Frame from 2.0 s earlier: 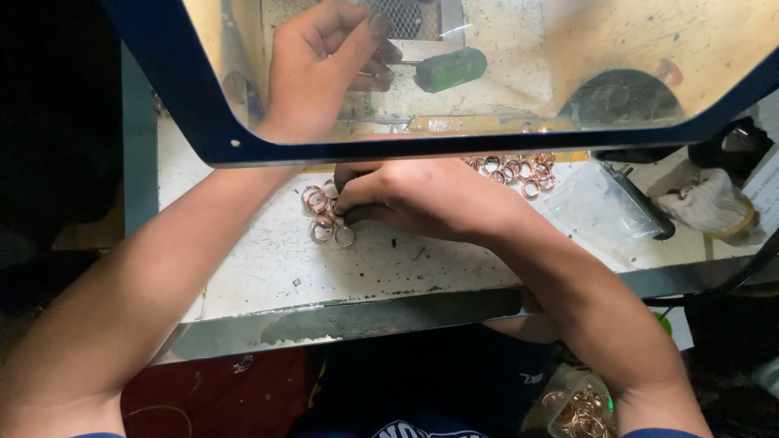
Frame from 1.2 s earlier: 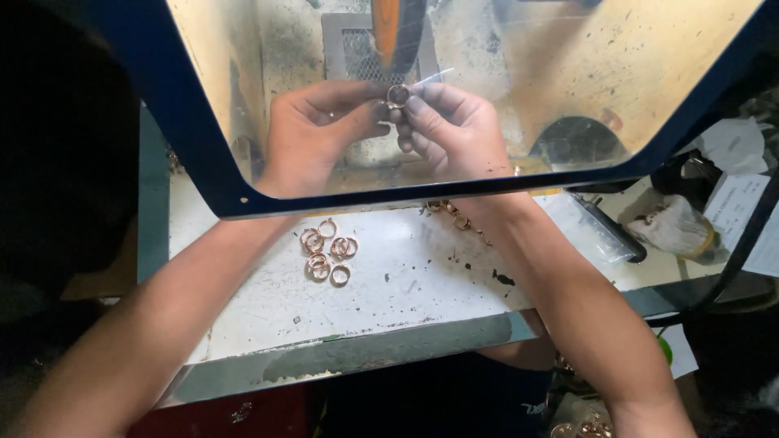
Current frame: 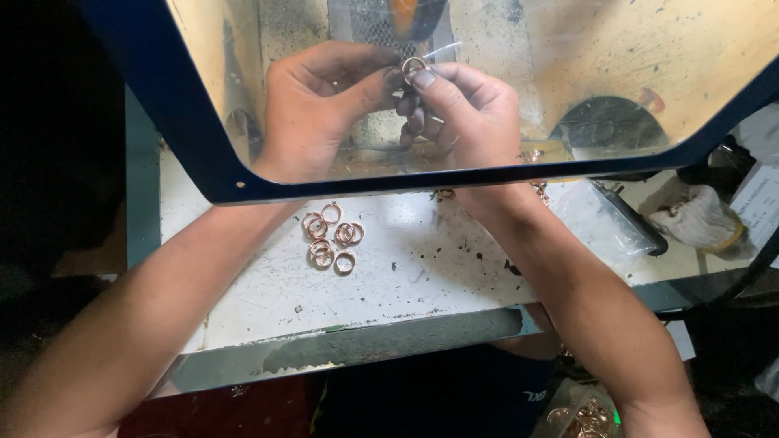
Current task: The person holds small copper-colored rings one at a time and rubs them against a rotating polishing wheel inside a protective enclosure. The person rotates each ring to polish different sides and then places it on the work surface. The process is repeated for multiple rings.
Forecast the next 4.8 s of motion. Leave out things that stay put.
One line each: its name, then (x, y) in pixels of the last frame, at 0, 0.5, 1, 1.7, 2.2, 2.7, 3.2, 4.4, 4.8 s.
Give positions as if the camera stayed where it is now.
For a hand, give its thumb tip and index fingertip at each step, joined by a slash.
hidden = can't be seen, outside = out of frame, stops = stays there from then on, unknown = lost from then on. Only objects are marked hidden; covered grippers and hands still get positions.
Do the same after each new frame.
copper-colored ring: (414, 69) (408, 50) (407, 48) (410, 50) (396, 48) (403, 73) (398, 84) (400, 46) (391, 48)
left hand: (402, 83)/(398, 55) (390, 53)/(378, 26) (388, 61)/(375, 24) (393, 61)/(377, 19) (377, 62)/(365, 15) (379, 88)/(372, 31) (374, 85)/(380, 58) (383, 46)/(391, 27) (375, 44)/(381, 27)
right hand: (415, 77)/(404, 85) (414, 54)/(405, 68) (414, 55)/(405, 67) (422, 51)/(411, 60) (407, 58)/(396, 67) (408, 89)/(390, 88) (407, 96)/(395, 110) (413, 78)/(403, 45) (407, 74)/(397, 48)

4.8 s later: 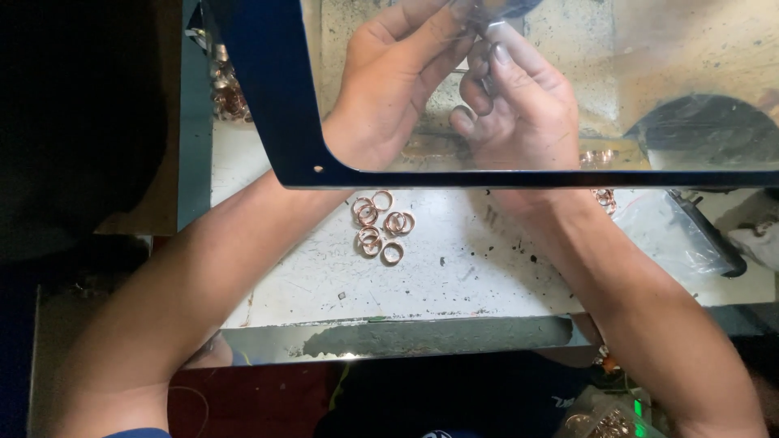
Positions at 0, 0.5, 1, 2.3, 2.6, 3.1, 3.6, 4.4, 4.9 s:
copper-colored ring: (476, 22) (488, 27) (494, 67) (487, 18) (482, 15) (497, 49) (490, 21) (499, 39) (484, 28)
left hand: (461, 16)/outside (479, 27)/(476, 5) (478, 72)/(488, 33) (463, 9)/(475, 4) (461, 12)/outside (474, 54)/(481, 40) (464, 12)/(468, 6) (478, 51)/(481, 34) (464, 15)/(460, 18)
right hand: (490, 53)/(479, 22) (498, 70)/(494, 29) (492, 87)/(524, 43) (486, 54)/(476, 14) (482, 51)/(466, 25) (511, 56)/(488, 47) (491, 49)/(477, 14) (510, 55)/(496, 39) (494, 43)/(475, 16)

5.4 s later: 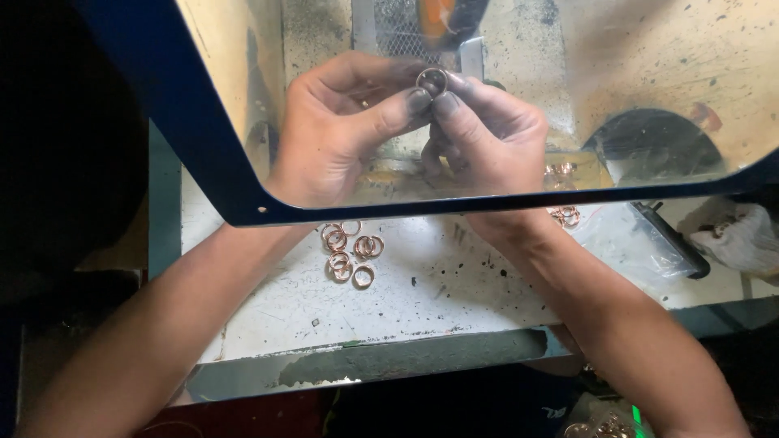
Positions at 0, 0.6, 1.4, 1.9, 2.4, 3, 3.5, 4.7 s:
copper-colored ring: (431, 83) (441, 66) (451, 65) (425, 79) (441, 61) (440, 68) (431, 74) (439, 66)
left hand: (422, 108)/(417, 70) (428, 71)/(424, 64) (439, 71)/(422, 75) (422, 97)/(402, 58) (434, 72)/(400, 58) (440, 64)/(405, 52) (428, 82)/(378, 49) (439, 69)/(398, 42)
right hand: (440, 100)/(430, 81) (448, 66)/(431, 71) (456, 61)/(444, 69) (435, 88)/(428, 68) (453, 74)/(448, 60) (448, 66)/(446, 56) (432, 94)/(439, 78) (441, 72)/(446, 62)

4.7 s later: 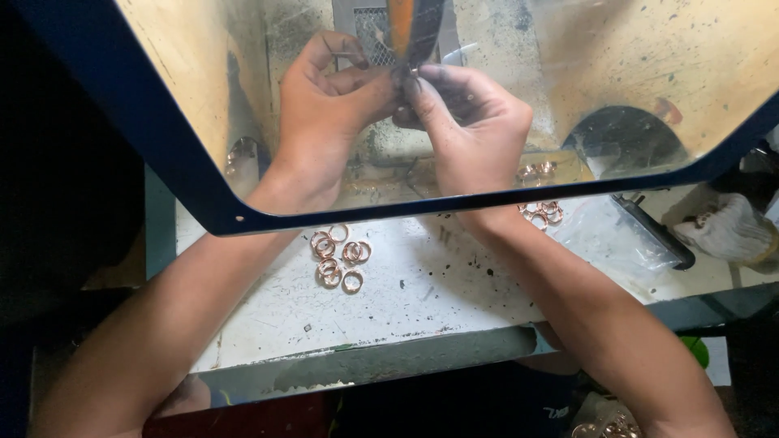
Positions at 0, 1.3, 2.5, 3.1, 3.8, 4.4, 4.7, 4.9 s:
left hand: (407, 79)/(368, 56) (393, 96)/(352, 96) (400, 76)/(362, 62) (394, 73)/(354, 62) (397, 108)/(371, 68) (404, 84)/(408, 71) (405, 70)/(416, 68) (396, 66)/(407, 68)
right hand: (409, 82)/(414, 72) (407, 113)/(414, 90) (412, 79)/(400, 70) (400, 77)/(393, 72) (412, 108)/(413, 82) (408, 97)/(410, 84) (414, 83)/(414, 76) (402, 82)/(402, 69)

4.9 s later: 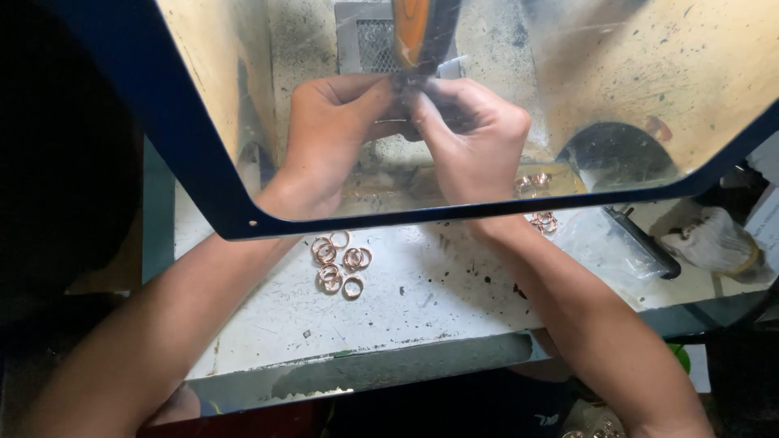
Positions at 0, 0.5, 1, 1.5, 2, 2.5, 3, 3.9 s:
copper-colored ring: (405, 85) (381, 76) (384, 91) (381, 91) (388, 94) (415, 90) (412, 83) (407, 84)
green polishing compound bar: hidden (432, 127) (408, 114) (424, 121) (430, 132) (439, 127) stops
left hand: (406, 76)/(416, 79) (377, 72)/(378, 63) (378, 88)/(377, 78) (371, 89)/(376, 80) (377, 90)/(384, 92) (408, 83)/(412, 83) (404, 83)/(412, 91) (401, 81)/(407, 93)
right hand: (411, 92)/(411, 80) (449, 138)/(435, 120) (400, 109)/(396, 88) (421, 98)/(418, 91) (418, 137)/(414, 107) (419, 96)/(414, 95) (415, 92)/(415, 85) (409, 93)/(413, 87)

